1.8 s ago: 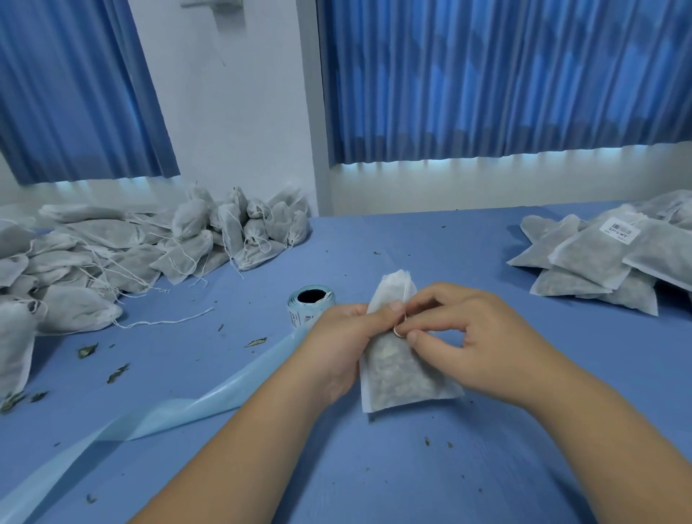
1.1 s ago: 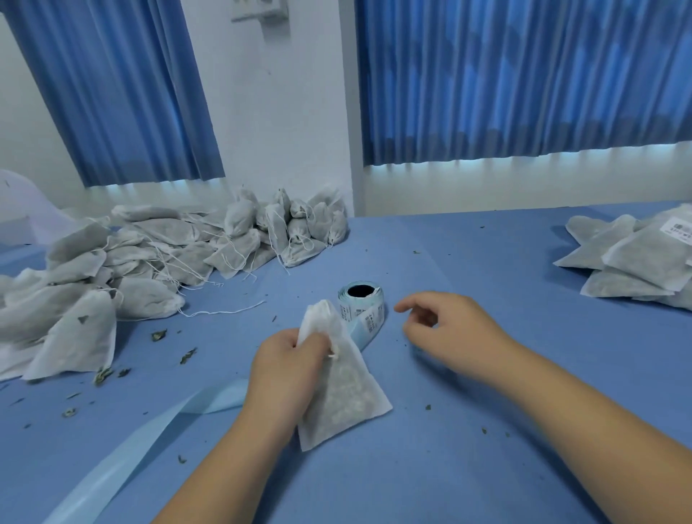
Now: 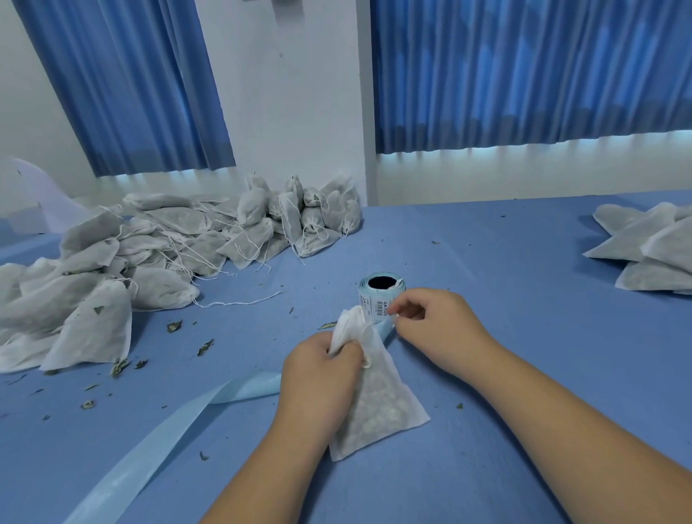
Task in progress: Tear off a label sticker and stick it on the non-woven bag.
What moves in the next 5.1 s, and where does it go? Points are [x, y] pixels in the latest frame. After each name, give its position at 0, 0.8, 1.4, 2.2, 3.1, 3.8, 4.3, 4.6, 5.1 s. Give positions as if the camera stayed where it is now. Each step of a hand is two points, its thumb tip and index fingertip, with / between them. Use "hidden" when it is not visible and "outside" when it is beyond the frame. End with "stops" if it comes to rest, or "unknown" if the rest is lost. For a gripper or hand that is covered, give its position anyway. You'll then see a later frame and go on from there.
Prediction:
white non-woven drawstring bag: [374, 391] [372, 392] [372, 391] [487, 339] [482, 348] [468, 335] [474, 322] [499, 327] [498, 321]
white barcode label sticker: [384, 308] [411, 330] [435, 322] [518, 251] [486, 284] [480, 303] [477, 300] [491, 299] [493, 292]
left hand: [351, 346]/[341, 364] [346, 349]/[336, 365] [341, 346]/[326, 364] [491, 297]/[488, 306] [486, 326]/[504, 310] [483, 288]/[496, 298] [468, 287]/[472, 278] [491, 304]/[501, 291] [481, 298]/[498, 299]
right hand: [401, 321]/[388, 316] [422, 326]/[401, 318] [441, 315]/[427, 309] [520, 274]/[505, 262] [507, 290]/[487, 286] [506, 317]/[463, 300] [474, 309]/[487, 289] [499, 287]/[490, 302] [500, 276]/[482, 298]

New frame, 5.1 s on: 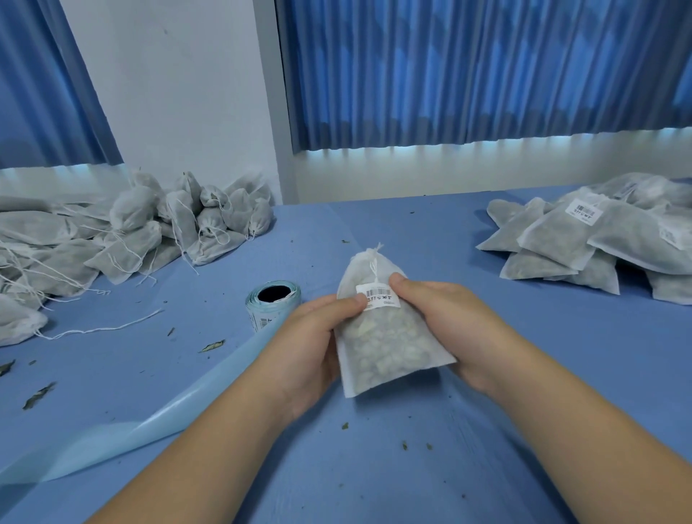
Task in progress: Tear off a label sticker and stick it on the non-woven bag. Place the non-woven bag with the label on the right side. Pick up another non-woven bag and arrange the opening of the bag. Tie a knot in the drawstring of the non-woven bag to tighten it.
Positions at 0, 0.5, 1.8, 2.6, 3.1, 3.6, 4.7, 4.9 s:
white non-woven drawstring bag: [385, 326] [445, 286] hidden hidden hidden hidden [659, 190] [659, 190]
white barcode label sticker: [377, 296] [425, 268] hidden hidden hidden hidden hidden hidden
white non-woven drawstring bag: [16, 321] [16, 321] [16, 321] outside [130, 266] [305, 207] hidden hidden
left hand: [366, 303]/[386, 302] [428, 270]/[423, 274] [249, 255]/[256, 258] [8, 349]/[28, 324] [68, 293]/[75, 302] [260, 232]/[300, 184] [426, 271]/[428, 281] [411, 284]/[431, 289]
right hand: [384, 279]/[369, 303] [417, 316]/[409, 303] [278, 266]/[250, 271] [225, 297]/[226, 310] [222, 293]/[223, 302] [289, 221]/[291, 205] [464, 245]/[483, 260] [439, 261]/[454, 279]

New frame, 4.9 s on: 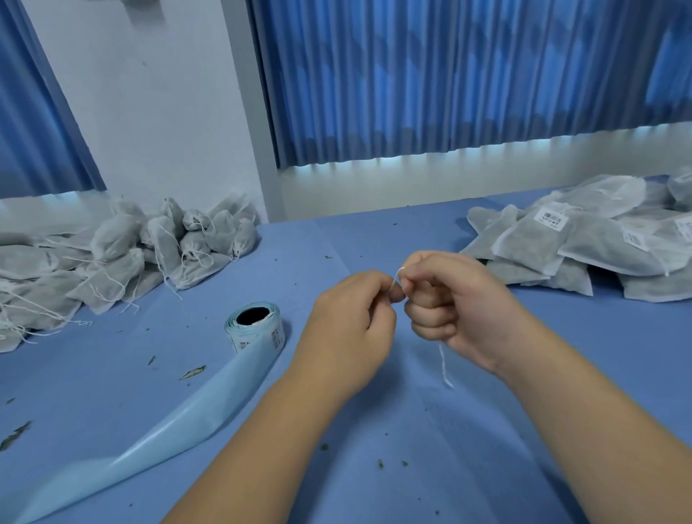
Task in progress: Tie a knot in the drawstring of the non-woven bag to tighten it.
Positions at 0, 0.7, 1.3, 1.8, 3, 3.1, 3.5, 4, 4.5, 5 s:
white non-woven drawstring bag: hidden [351, 374] [324, 404] [331, 423] [323, 431] [316, 428] [317, 430] [321, 422] [324, 424] [327, 422]
left hand: [381, 300]/[400, 304] [369, 267]/[391, 267] [369, 291]/[375, 320] [366, 298]/[362, 315] [376, 315]/[368, 319] [374, 313]/[363, 317] [385, 319]/[383, 328] [384, 298]/[375, 316] [374, 295]/[368, 315] [373, 288]/[372, 307]
right hand: [406, 276]/[418, 294] [372, 287]/[377, 304] [376, 286]/[380, 310] [373, 295]/[377, 308] [396, 323]/[390, 332] [394, 321]/[391, 328] [389, 315]/[390, 323] [379, 308]/[388, 300] [388, 311]/[373, 312] [383, 311]/[378, 314]

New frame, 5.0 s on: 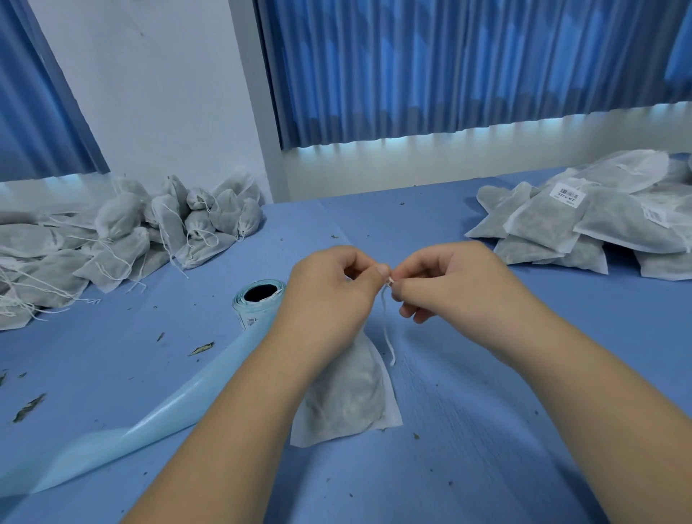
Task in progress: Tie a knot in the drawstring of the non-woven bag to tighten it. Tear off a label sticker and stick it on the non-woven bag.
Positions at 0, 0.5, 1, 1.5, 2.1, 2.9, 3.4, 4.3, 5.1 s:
white non-woven drawstring bag: [348, 387] [357, 400] [355, 404] [377, 400] [376, 395] [360, 385] [359, 380] [350, 370] [395, 359]
left hand: [384, 263]/[383, 282] [388, 272]/[389, 299] [384, 278]/[382, 298] [384, 270]/[389, 293] [383, 266]/[387, 293] [378, 260]/[384, 282] [377, 254]/[382, 279] [368, 257]/[367, 277] [433, 306]/[408, 329]
right hand: [395, 286]/[390, 289] [391, 288]/[394, 281] [385, 287]/[396, 282] [389, 277]/[395, 285] [386, 289]/[386, 297] [425, 259]/[430, 269] [425, 254]/[436, 261] [419, 267]/[463, 266] [502, 199]/[511, 209]

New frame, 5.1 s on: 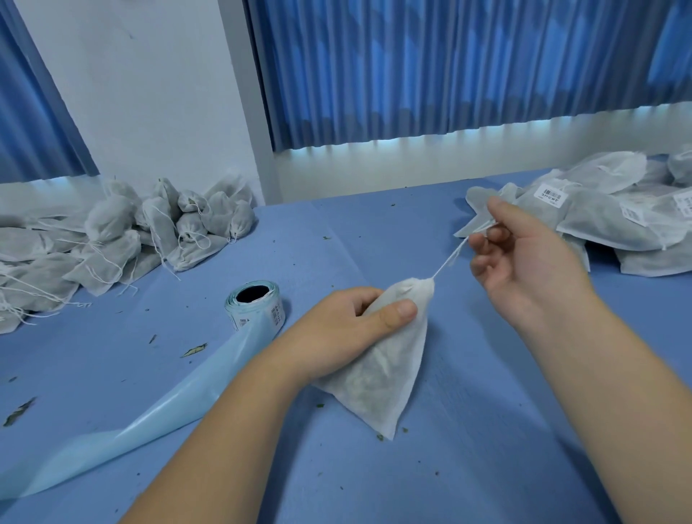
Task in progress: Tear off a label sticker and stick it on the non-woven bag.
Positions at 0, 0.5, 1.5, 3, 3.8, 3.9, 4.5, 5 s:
label roll with blue backing strip: [255, 306] [255, 306] hidden [249, 312] [236, 317] [235, 318] [242, 318] [250, 316]
white non-woven drawstring bag: [384, 357] [390, 339] [378, 313] [195, 387] [190, 393] [189, 393] [185, 395] [182, 397]
white barcode label sticker: hidden hidden hidden hidden hidden hidden [263, 332] [292, 337]
left hand: [419, 304]/[397, 327] [403, 300]/[395, 317] [372, 289]/[379, 298] [181, 354]/[169, 379] [165, 372]/[162, 383] [166, 370]/[158, 385] [161, 369]/[147, 386] [158, 371]/[136, 391]
right hand: [485, 200]/[494, 209] [484, 183]/[496, 204] [390, 287]/[368, 289] [271, 323]/[260, 305] [257, 337]/[253, 336] [254, 339]/[252, 341] [280, 330]/[256, 328] [307, 334]/[291, 327]

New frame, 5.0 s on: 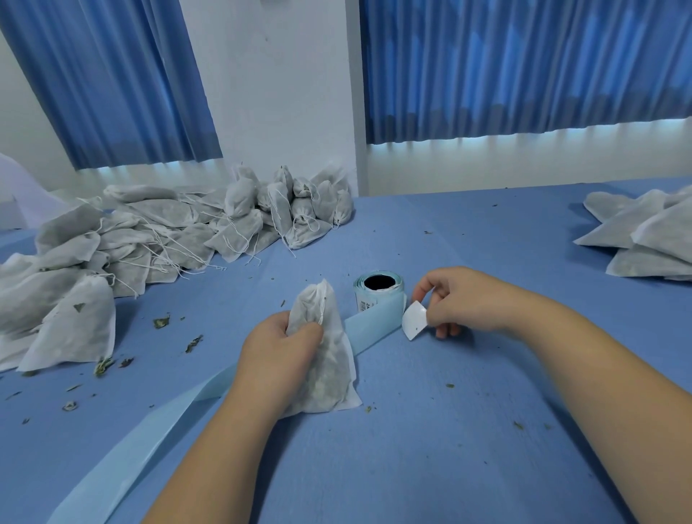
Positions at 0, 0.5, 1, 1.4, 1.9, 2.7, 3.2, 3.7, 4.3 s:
white non-woven drawstring bag: [325, 354] [326, 355] [326, 354] [327, 354] [327, 356] [340, 339] [471, 324] [468, 338] [465, 330]
white barcode label sticker: [414, 320] [425, 320] [415, 327] [403, 324] [400, 323] [402, 257] [510, 225] [469, 259] [470, 280]
left hand: [305, 330]/[295, 342] [306, 331]/[297, 341] [307, 329]/[306, 340] [309, 331]/[307, 339] [307, 331]/[298, 340] [327, 319]/[328, 329] [476, 291]/[474, 303] [472, 314]/[477, 313] [465, 304]/[480, 301]
right hand: [429, 319]/[413, 311] [442, 320]/[416, 314] [423, 325]/[414, 321] [412, 320]/[402, 315] [405, 320]/[387, 313] [411, 275]/[385, 254] [517, 252]/[490, 239] [479, 273]/[470, 264] [498, 276]/[477, 275]

